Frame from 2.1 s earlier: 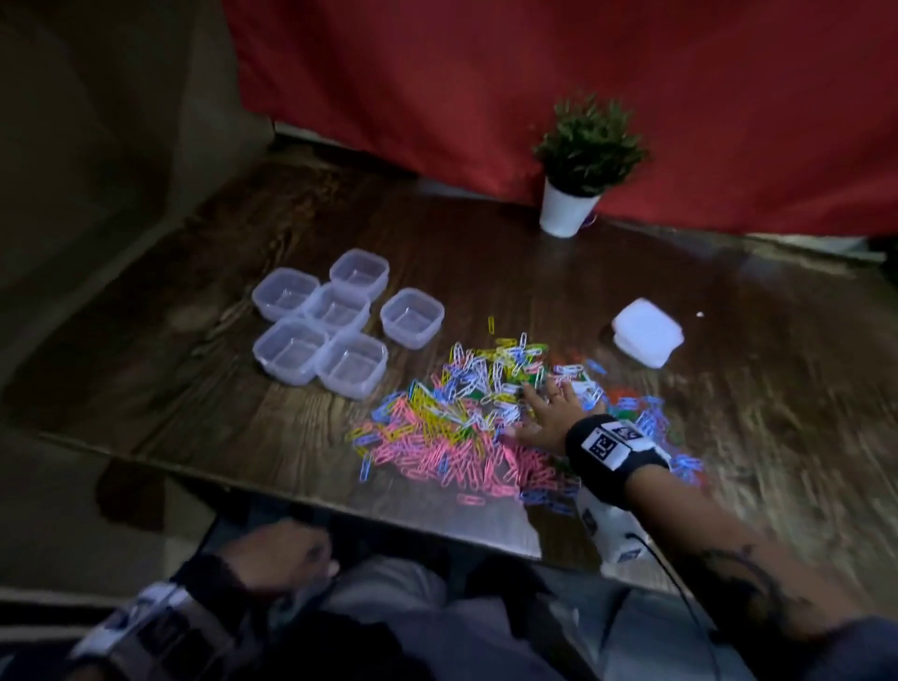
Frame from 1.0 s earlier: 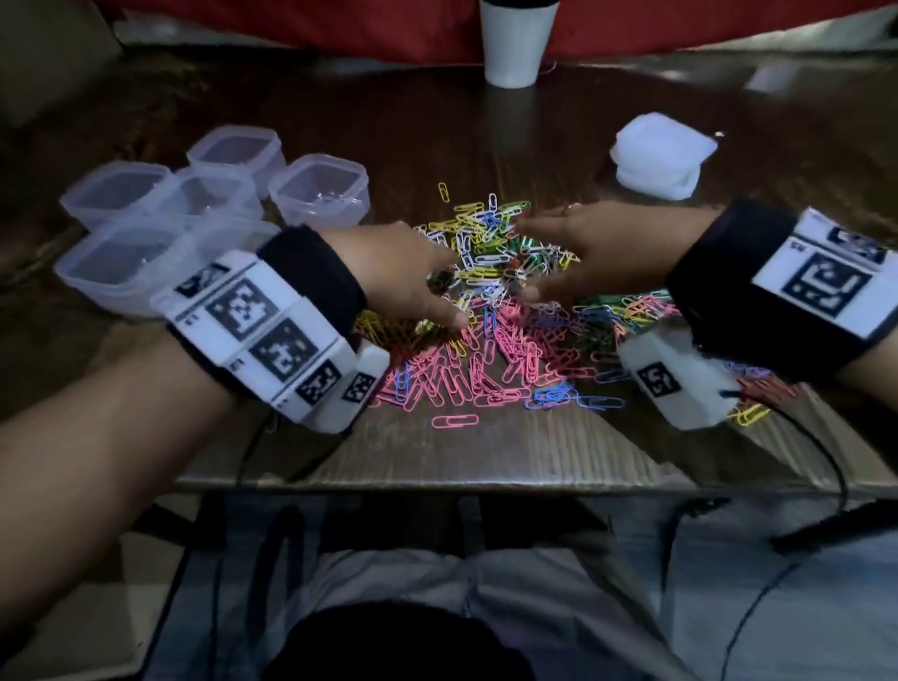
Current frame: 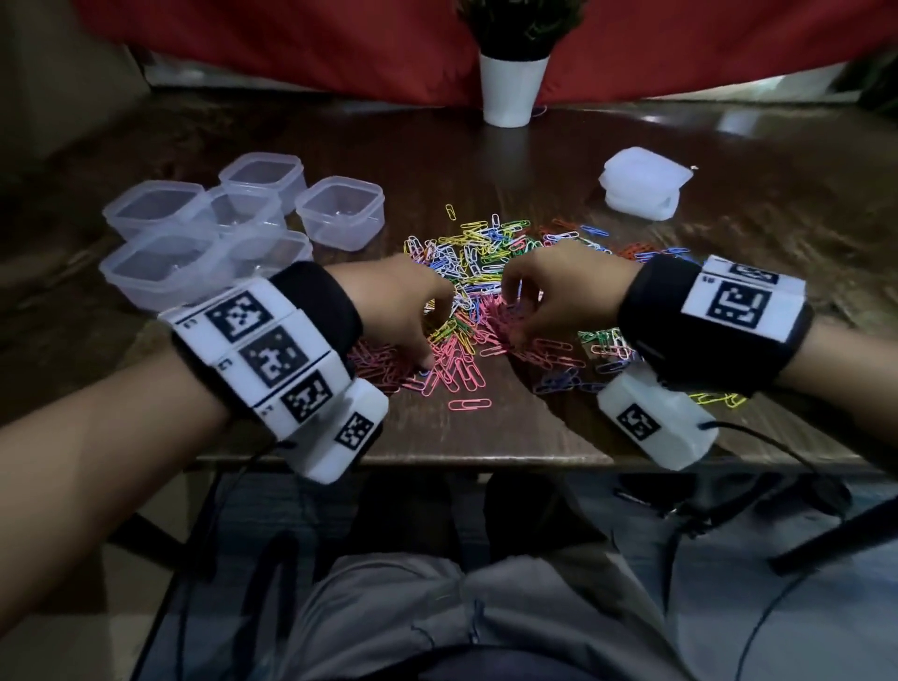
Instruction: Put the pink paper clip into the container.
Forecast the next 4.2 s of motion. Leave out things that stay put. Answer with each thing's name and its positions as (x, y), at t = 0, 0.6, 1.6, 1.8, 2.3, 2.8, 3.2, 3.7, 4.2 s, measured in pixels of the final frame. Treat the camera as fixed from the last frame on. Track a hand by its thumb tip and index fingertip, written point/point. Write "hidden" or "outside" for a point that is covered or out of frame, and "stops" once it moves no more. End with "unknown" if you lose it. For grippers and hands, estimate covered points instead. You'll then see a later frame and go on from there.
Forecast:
left hand: (441, 365)/(443, 320) (440, 364)/(438, 319) (470, 287)/(444, 284) (455, 277)/(430, 280) (431, 210)/(495, 233) (419, 237)/(415, 272) (490, 387)/(475, 360) (467, 318)/(458, 325) (508, 336)/(478, 342)
right hand: (500, 342)/(500, 303) (494, 344)/(503, 324) (494, 322)/(495, 317) (497, 321)/(500, 322) (441, 256)/(473, 259) (526, 357)/(549, 329) (490, 360)/(484, 316) (515, 308)/(540, 299) (534, 360)/(548, 341)

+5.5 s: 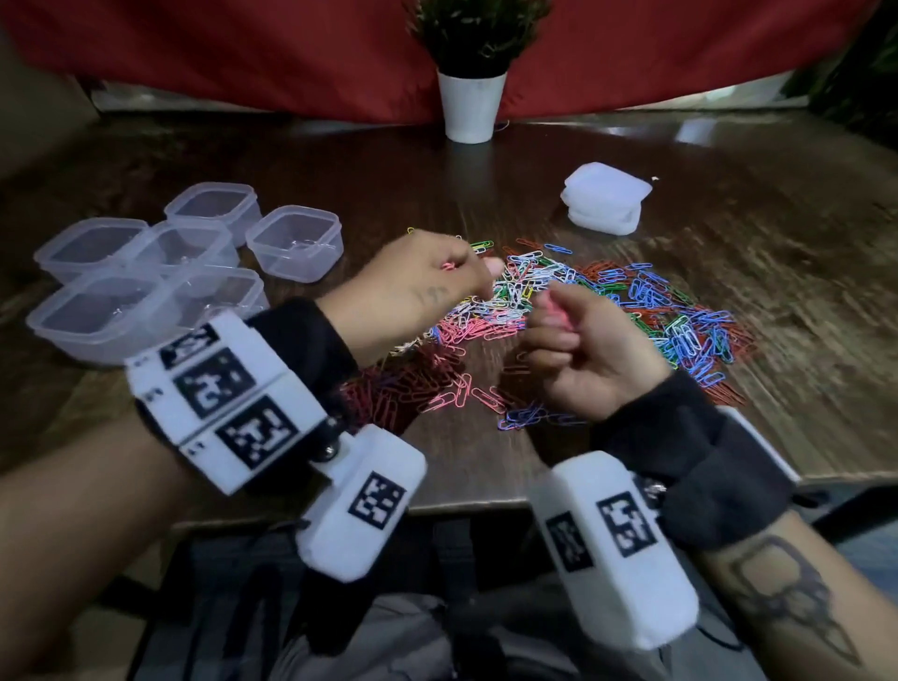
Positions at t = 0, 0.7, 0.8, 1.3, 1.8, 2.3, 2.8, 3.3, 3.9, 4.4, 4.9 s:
bunch of pink paper clips: (556, 312) (629, 350) (599, 355) (528, 346) hidden hidden hidden (617, 266) (602, 278) hidden hidden
left hand: (510, 263)/(494, 298) (503, 369)/(490, 367) (520, 323)/(506, 328) (551, 366)/(515, 354) (549, 357)/(524, 348) (528, 330)/(527, 319) (539, 328)/(524, 319) (570, 293)/(568, 296) (566, 286)/(558, 293) (572, 281)/(563, 291) (554, 234)/(547, 241)
right hand: (538, 282)/(553, 302) (612, 308)/(612, 312) (587, 311)/(582, 318) (533, 309)/(527, 316) (638, 241)/(660, 280) (587, 303)/(576, 295) (577, 316)/(594, 304) (579, 306)/(587, 308) (564, 315)/(586, 318) (570, 298)/(583, 308) (547, 206)/(551, 251)

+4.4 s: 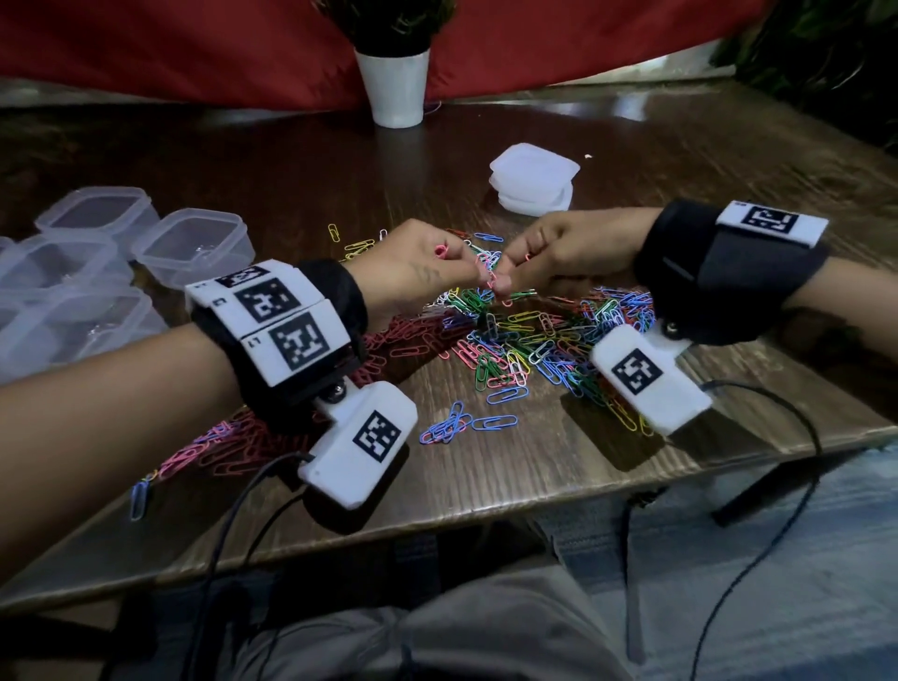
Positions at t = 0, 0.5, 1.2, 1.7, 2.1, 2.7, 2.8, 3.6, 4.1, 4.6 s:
clear plastic container: (81, 330) (81, 330) (81, 330) (81, 330) (81, 330) (81, 330) (88, 342) (0, 379) (2, 409) (2, 409)
bunch of pink paper clips: hidden hidden (510, 272) (485, 296) hidden hidden hidden outside (20, 424) (20, 424)
left hand: (492, 274)/(481, 286) (466, 226)/(460, 234) (428, 339)/(411, 329) (444, 269)/(425, 275) (447, 244)/(418, 286) (48, 354)/(28, 338) (65, 384)/(67, 349) (9, 417)/(8, 410) (11, 325)/(1, 344) (110, 386)/(103, 375)
right hand: (490, 293)/(504, 303) (457, 196)/(461, 246) (473, 237)/(479, 255) (458, 204)/(457, 271) (483, 251)/(480, 266) (130, 253)/(125, 279) (104, 271)/(111, 293) outside/(16, 314) (9, 297)/(33, 314) (282, 318)/(271, 313)

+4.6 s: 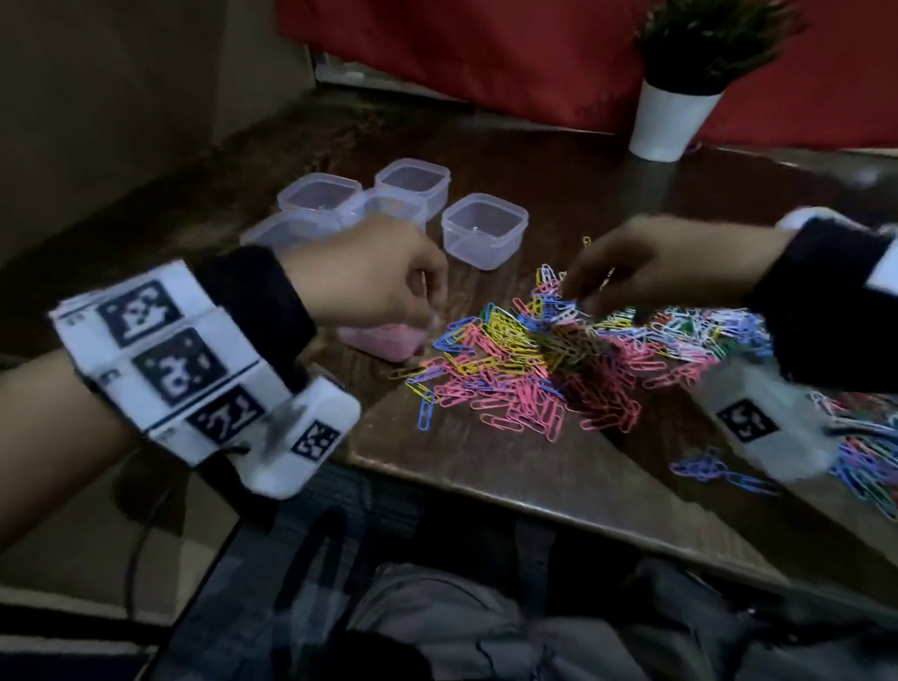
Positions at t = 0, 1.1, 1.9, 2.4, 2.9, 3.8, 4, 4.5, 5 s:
small clump of pink and blue paper clips: hidden hidden hidden (474, 265) (392, 289) hidden hidden hidden hidden
handful of pink paper clips: hidden hidden hidden hidden hidden hidden hidden (493, 370) (473, 356)
left hand: (437, 319)/(439, 310) (522, 445)/(586, 407) (563, 390)/(561, 385) (480, 251)/(483, 251) (383, 288)/(393, 284) (466, 401)/(464, 399) (483, 386)/(465, 388) (479, 361)/(516, 362) (470, 311)/(486, 319)
right hand: (580, 310)/(562, 302) (615, 411)/(617, 379) (619, 387)/(641, 393) (617, 348)/(648, 351) (407, 278)/(404, 283) (555, 434)/(557, 400) (532, 409)/(543, 394) (543, 393)/(561, 387) (535, 320)/(523, 309)

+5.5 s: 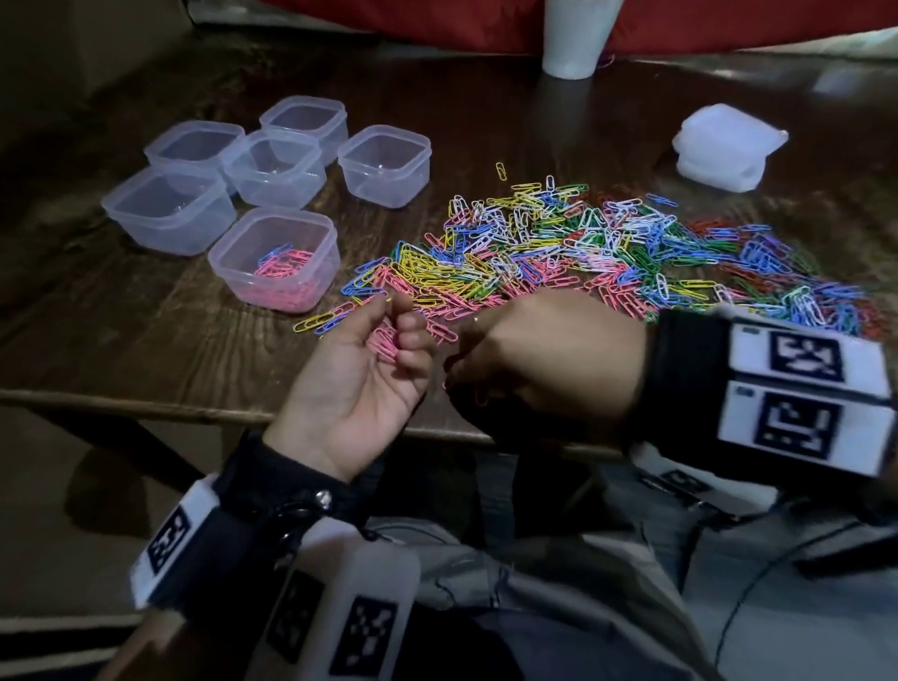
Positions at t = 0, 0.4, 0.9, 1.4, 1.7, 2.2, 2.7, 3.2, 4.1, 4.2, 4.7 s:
handful of pink paper clips: (383, 341) (371, 337) (371, 305) (326, 314) (352, 308) (363, 297) hidden hidden (486, 278) (485, 272) hidden
left hand: (397, 291)/(404, 299) (360, 288)/(375, 288) (345, 255)/(369, 244) (317, 274)/(308, 279) (331, 259)/(351, 246) (356, 248)/(362, 243) (496, 316)/(490, 298) (514, 314)/(511, 293) (493, 236)/(533, 231) (486, 226)/(537, 215) (564, 296)/(499, 302)
right hand: (464, 366)/(433, 365) (457, 366)/(444, 353) (386, 257)/(376, 255) (430, 341)/(413, 343) (430, 337)/(427, 321) (384, 219)/(374, 207) (558, 298)/(561, 276) (535, 293)/(547, 280) (480, 255)/(480, 245) (488, 232)/(485, 223) (531, 294)/(549, 281)

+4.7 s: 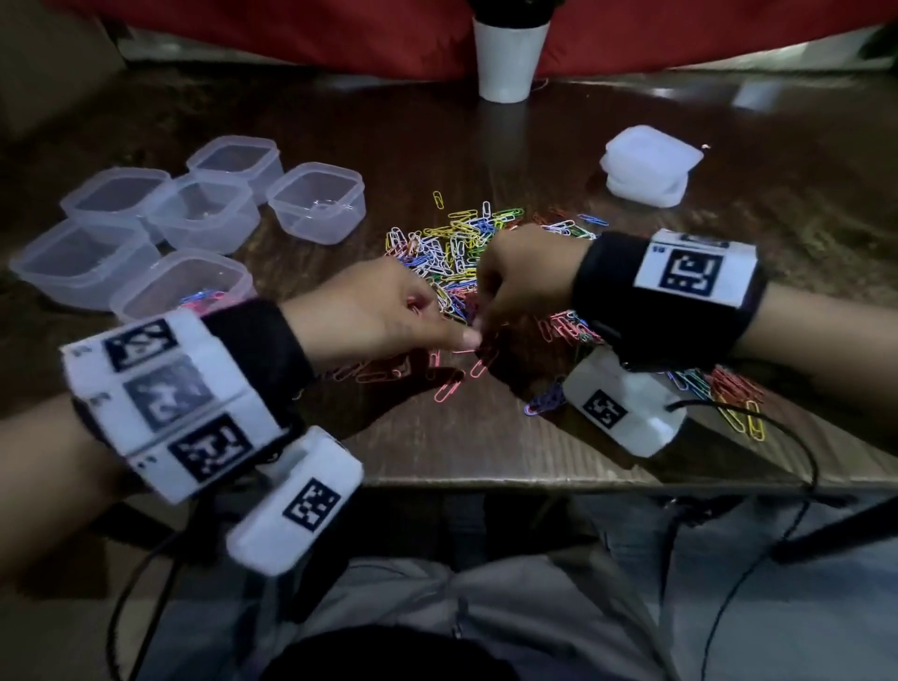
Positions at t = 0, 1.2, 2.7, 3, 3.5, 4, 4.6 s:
handful of pink paper clips: hidden (406, 275) (452, 309) (440, 306) hidden hidden (462, 294)
left hand: (490, 332)/(426, 343) (469, 286)/(450, 315) (457, 258)/(512, 281) (445, 259)/(503, 270) (521, 240)/(499, 281) (483, 247)/(474, 280) (464, 247)/(489, 250)
right hand: (468, 326)/(484, 312) (495, 285)/(490, 288) (480, 300)/(478, 294) (520, 221)/(531, 233) (547, 319)/(510, 302) (524, 299)/(523, 299) (498, 209)/(510, 208)

